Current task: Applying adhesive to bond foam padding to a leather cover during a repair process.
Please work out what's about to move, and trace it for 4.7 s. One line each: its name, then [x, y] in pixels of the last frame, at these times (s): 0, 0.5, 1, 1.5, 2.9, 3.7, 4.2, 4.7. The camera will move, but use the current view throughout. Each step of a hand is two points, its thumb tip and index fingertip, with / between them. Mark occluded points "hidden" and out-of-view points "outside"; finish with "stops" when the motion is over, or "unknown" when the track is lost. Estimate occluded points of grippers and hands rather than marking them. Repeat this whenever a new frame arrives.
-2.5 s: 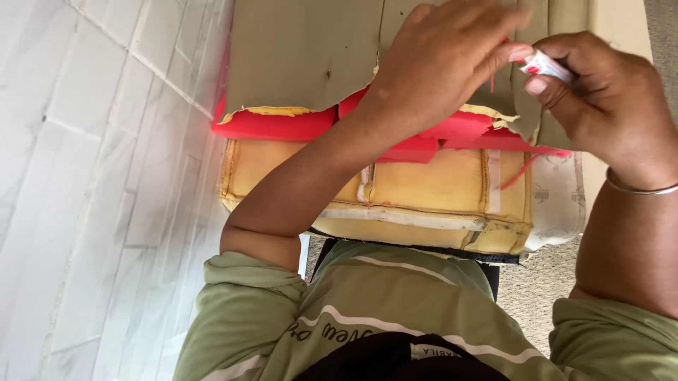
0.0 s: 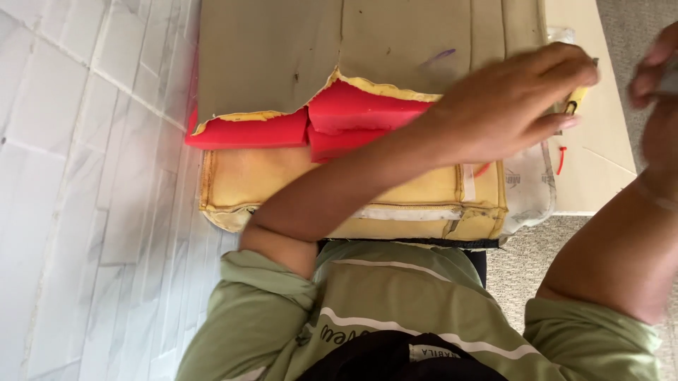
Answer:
glue tube with red nozzle: [668, 80] [474, 87] [474, 87] [529, 93] [544, 103] [531, 98] [525, 89] [540, 93]
left hand: [571, 121]/[591, 82] [428, 67]/[412, 73] [420, 65]/[422, 65] [402, 86]/[442, 59] [478, 59]/[456, 53] [485, 58]/[457, 56] stops
right hand: outside/[650, 54] [481, 103]/[484, 72] [479, 87]/[492, 82] [543, 93]/[546, 93] [545, 100]/[555, 94] [523, 86]/[543, 86] [527, 80]/[539, 79] [543, 85]/[552, 83]

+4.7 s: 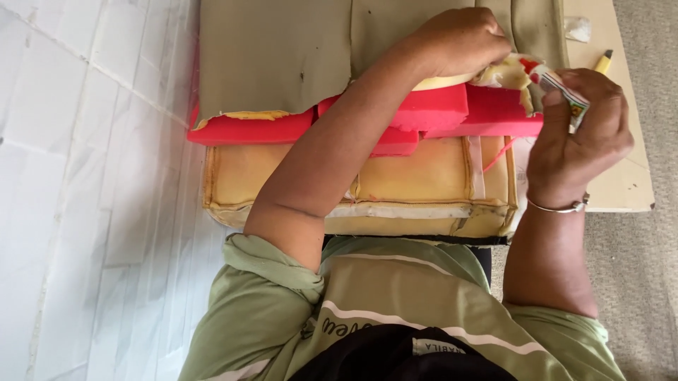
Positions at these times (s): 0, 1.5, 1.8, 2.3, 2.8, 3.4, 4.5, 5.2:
glue tube with red nozzle: [557, 90] [559, 86] [576, 92] [587, 82] [562, 80] [575, 80] [593, 121] [560, 118]
left hand: [497, 52]/[470, 52] [495, 55]/[468, 44] [491, 58]/[467, 48] [526, 71]/[537, 53] [521, 69]/[517, 71] [518, 57]/[518, 64] [501, 88]/[496, 91] [484, 75]/[488, 83]
right hand: [561, 82]/[570, 79] [561, 75]/[572, 78] [584, 79]/[590, 82] [586, 83]/[592, 74] [566, 79]/[564, 69] [578, 82]/[581, 72] [596, 113]/[629, 95] [546, 102]/[559, 103]

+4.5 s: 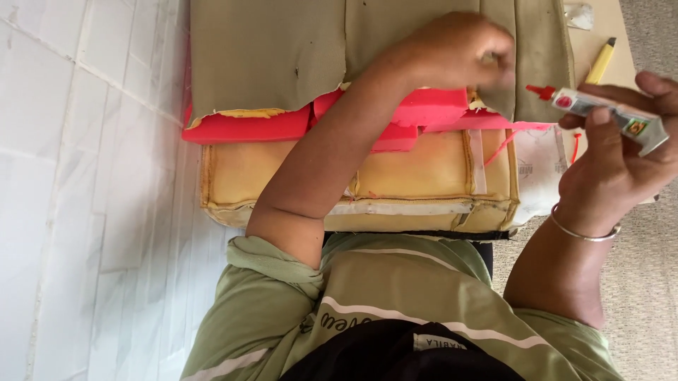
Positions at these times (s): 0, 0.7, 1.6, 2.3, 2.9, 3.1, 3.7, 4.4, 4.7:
glue tube with red nozzle: [602, 111] [568, 109] [550, 144] [525, 124] [527, 129] [527, 125] [579, 140] [500, 119] [489, 114]
left hand: [505, 78]/[499, 81] [486, 64]/[491, 72] [483, 90]/[490, 87] [486, 74]/[488, 70] [485, 74]/[490, 70] [490, 71]/[489, 71] [477, 115]/[493, 69] [424, 68]/[425, 76] [423, 63]/[422, 71]
right hand: [605, 102]/[640, 82] [553, 92]/[566, 93] [545, 131]/[556, 132] [522, 113]/[526, 110] [523, 111]/[527, 109] [524, 109]/[526, 106] [576, 129]/[584, 124] [488, 104]/[498, 100] [482, 105]/[489, 95]

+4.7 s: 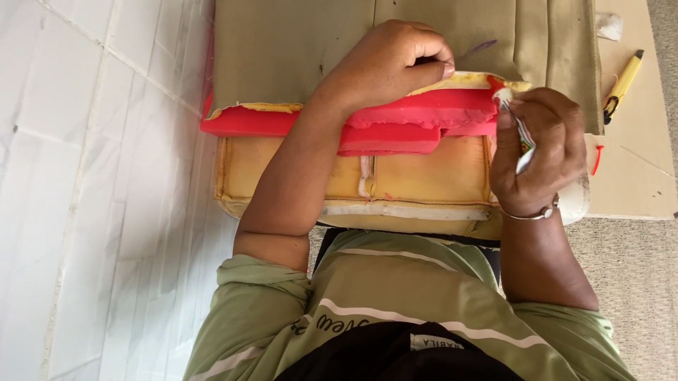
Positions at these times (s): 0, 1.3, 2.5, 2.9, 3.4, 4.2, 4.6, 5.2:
glue tube with red nozzle: [516, 123] [474, 117] [563, 133] [677, 119] [660, 126] [627, 138] stops
beige leather seat cover: [392, 106] [390, 105] [389, 107] [393, 106] [397, 106] [398, 103] [401, 108] [412, 121]
left hand: [449, 67]/[447, 75] [442, 68]/[449, 75] [438, 109]/[462, 79] [455, 88]/[444, 92] [458, 131]/[456, 88] [408, 101]/[459, 55] [414, 110]/[460, 66] [464, 119]/[455, 69]
right hand: [510, 113]/[517, 103] [471, 106]/[476, 99] [553, 135]/[567, 109] [677, 126]/outside [570, 127]/[597, 88] [420, 181]/[420, 159] [434, 225]/[414, 212] [479, 217]/[471, 211]

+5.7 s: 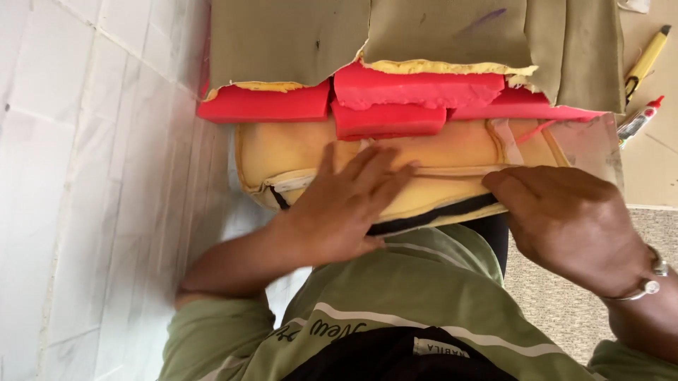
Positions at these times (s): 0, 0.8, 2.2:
beige leather seat cover: [408, 97] [425, 82] [414, 65]
left hand: [383, 252]/[415, 165] [366, 42]/[336, 39] [329, 94]/[338, 62]
right hand: [528, 183]/[487, 181] [519, 49]/[546, 51] [459, 30]/outside

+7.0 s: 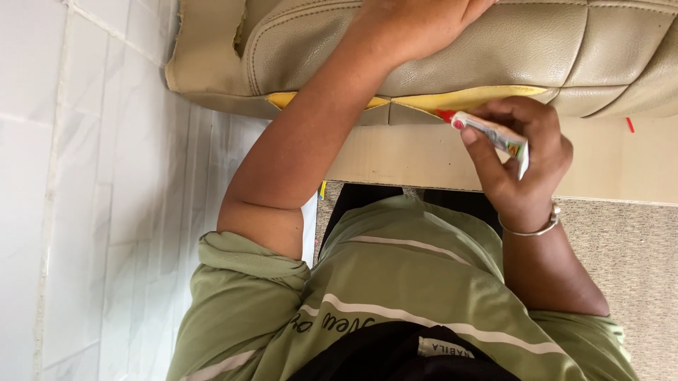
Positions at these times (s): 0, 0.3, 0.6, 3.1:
glue tube with red nozzle: [488, 132] [475, 120] [481, 140] outside
beige leather seat cover: hidden hidden [423, 69] outside
right hand: [468, 127]/[494, 108] [450, 114]/[465, 106] [451, 136]/[471, 124] outside

